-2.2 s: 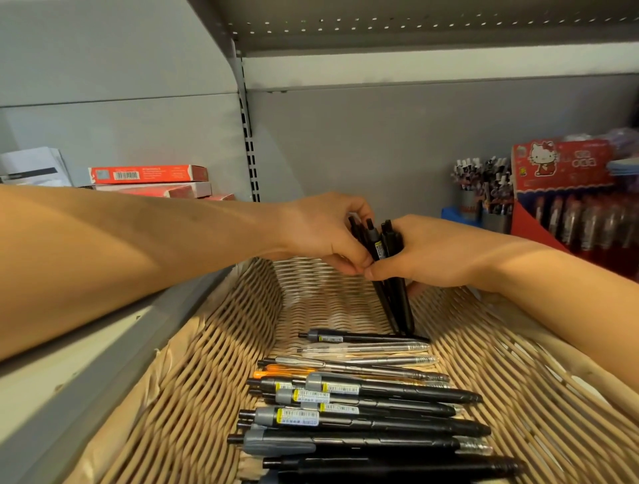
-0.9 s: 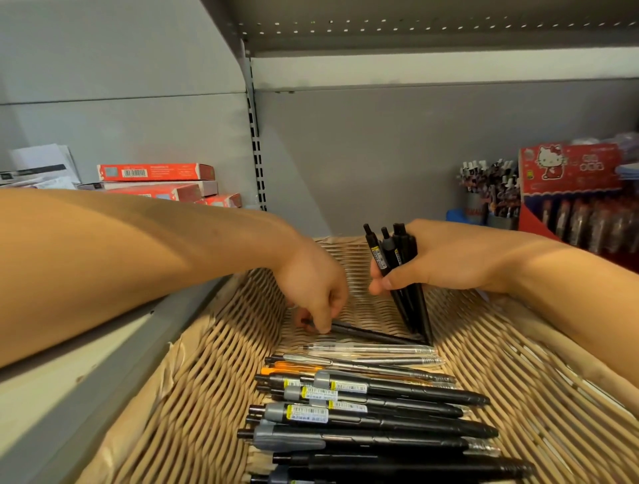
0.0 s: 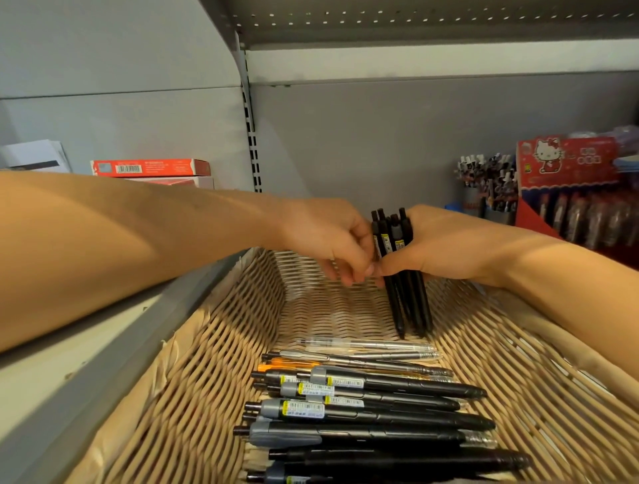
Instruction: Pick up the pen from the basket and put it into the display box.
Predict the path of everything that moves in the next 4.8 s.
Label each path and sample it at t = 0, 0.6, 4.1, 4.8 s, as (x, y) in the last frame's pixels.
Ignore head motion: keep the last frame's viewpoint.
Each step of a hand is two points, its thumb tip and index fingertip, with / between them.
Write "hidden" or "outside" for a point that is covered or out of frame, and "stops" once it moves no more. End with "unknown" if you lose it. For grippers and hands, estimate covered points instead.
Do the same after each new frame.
clear pen: (366, 344) (366, 344) (386, 277) hidden
black pen: hidden hidden (347, 325) (377, 267)
left hand: (370, 270)/(365, 266) (330, 340)/(331, 335) (346, 335)/(338, 337) (373, 253)/(383, 223)

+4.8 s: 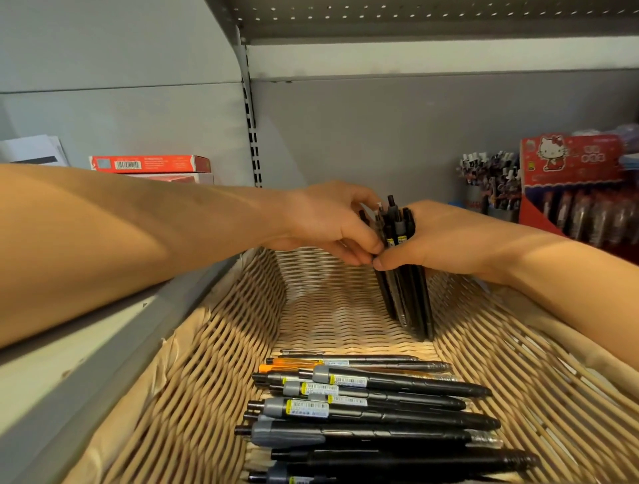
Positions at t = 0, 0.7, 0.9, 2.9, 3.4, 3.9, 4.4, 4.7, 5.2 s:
bunch of pens: (403, 271) (411, 261) (415, 223) hidden hidden hidden hidden hidden hidden
left hand: (376, 251)/(386, 221) (392, 214)/(396, 220) (417, 147)/(412, 160) unknown
right hand: (368, 264)/(375, 258) (373, 252)/(369, 244) (377, 206)/(362, 195) unknown

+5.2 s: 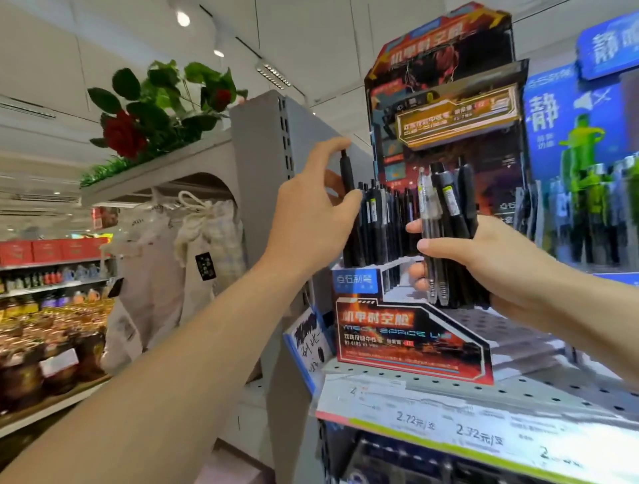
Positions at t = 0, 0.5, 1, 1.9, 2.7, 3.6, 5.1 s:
bunch of pens: (451, 236) (457, 245) (458, 245) (463, 248) (471, 237) (537, 181) (508, 212)
clear pen: (429, 236) (432, 244) (420, 235) (354, 213) (378, 227) hidden hidden
clear pen: hidden hidden (440, 245) (446, 251) (437, 243) (430, 217) hidden
black pen: (350, 205) (358, 224) hidden hidden hidden hidden hidden
left hand: (357, 186)/(350, 137) (356, 208)/(364, 173) (419, 217)/(405, 176) (351, 182)/(330, 141) (388, 205)/(382, 169) (433, 189)/(428, 155) (454, 202)/(456, 206)
right hand: (419, 245)/(409, 229) (425, 253)/(415, 244) (417, 265)/(405, 241) (425, 259)/(419, 241) (429, 247)/(428, 237) (505, 181)/(507, 174) (474, 233)/(465, 222)

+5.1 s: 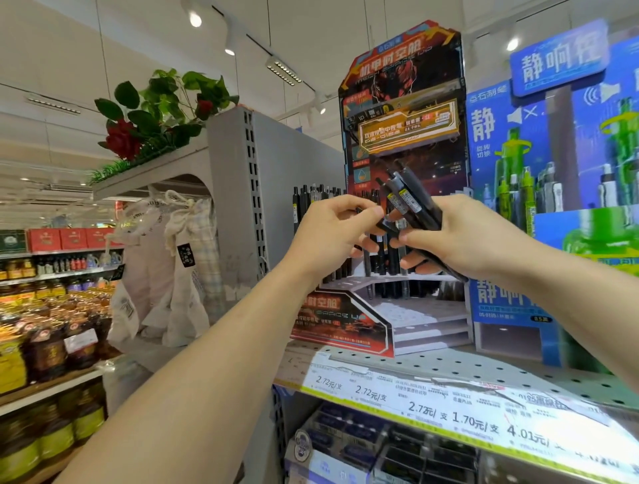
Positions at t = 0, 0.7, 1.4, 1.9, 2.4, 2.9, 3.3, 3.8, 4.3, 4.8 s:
bunch of pens: (419, 215) (430, 207) (434, 209) (432, 211) (427, 217) (428, 214) (427, 209) (429, 212) (427, 219) (427, 219)
black pen: (399, 233) (356, 230) (372, 242) (376, 242) hidden hidden hidden hidden hidden hidden
black pen: hidden hidden hidden hidden (407, 220) (379, 223) (345, 236) (362, 237) hidden hidden
black pen with label: hidden hidden hidden hidden hidden hidden hidden (408, 202) (401, 216) (392, 213)
left hand: (378, 205)/(383, 209) (333, 204)/(325, 169) (372, 236)/(372, 189) (375, 245)/(377, 198) (372, 202)/(373, 190) (340, 197)/(347, 194) (334, 202)/(330, 178) (359, 230)/(359, 194) (356, 229)/(352, 209) (370, 189)/(376, 202)
right hand: (393, 232)/(385, 222) (405, 218)/(401, 211) (406, 214)/(403, 213) (405, 218)/(402, 220) (400, 222)/(403, 232) (400, 217)/(394, 228) (405, 214)/(408, 215) (414, 217)/(400, 206) (406, 227)/(403, 230) (401, 221)/(392, 227)

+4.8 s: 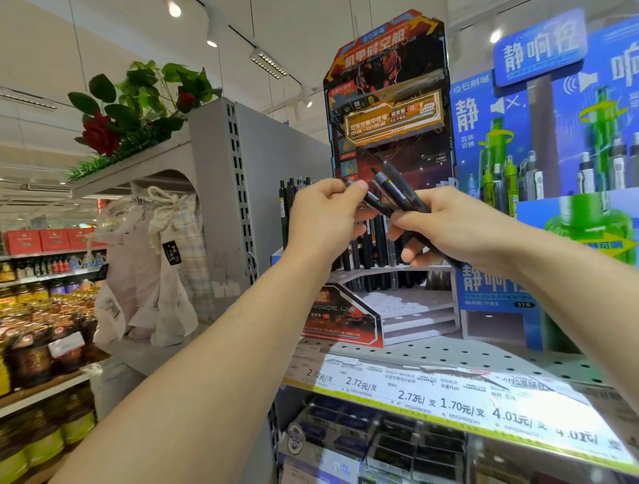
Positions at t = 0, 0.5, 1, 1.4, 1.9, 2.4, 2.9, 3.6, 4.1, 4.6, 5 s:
black pen with label: (379, 205) (341, 227) (348, 228) (355, 227) hidden hidden hidden hidden hidden hidden hidden
black pen with grey clip: hidden (405, 193) (405, 199) (402, 198) (401, 198) (400, 201) (384, 206) (330, 227) (345, 228) hidden hidden
dark grey and black pen: hidden hidden (424, 196) (423, 196) (424, 194) (423, 196) (412, 202) (401, 199) (414, 213) (400, 218) (362, 216)
left hand: (356, 181)/(363, 194) (333, 189)/(327, 174) (343, 192)/(337, 173) (352, 199)/(354, 164) (354, 222)/(349, 202) (339, 219)/(336, 228) (371, 182)/(370, 172) (332, 185)/(320, 169) (340, 210)/(340, 191) (318, 229)/(315, 200) (316, 265)/(274, 232)
right hand: (388, 213)/(380, 218) (395, 201)/(396, 207) (399, 206)/(398, 207) (401, 208)/(393, 210) (403, 208)/(386, 203) (403, 211)/(388, 210) (390, 208)/(375, 218) (402, 199)/(380, 197) (397, 198)/(394, 184) (391, 214)/(397, 138) (359, 210)/(361, 139)

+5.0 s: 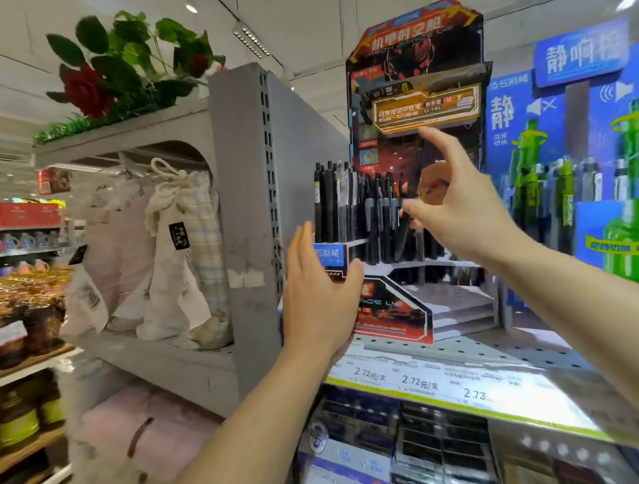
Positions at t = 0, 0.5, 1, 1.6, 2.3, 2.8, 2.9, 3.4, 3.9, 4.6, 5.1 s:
dark grey and black pen: (407, 208) (389, 220) (383, 222) hidden hidden hidden hidden hidden hidden hidden hidden
left hand: (354, 256)/(307, 219) (353, 256)/(315, 222) (352, 257)/(316, 221) (522, 334)/(483, 279) unknown
right hand: (403, 200)/(417, 125) (381, 239)/(384, 175) (381, 256)/(384, 185) (608, 368)/(618, 283) unknown

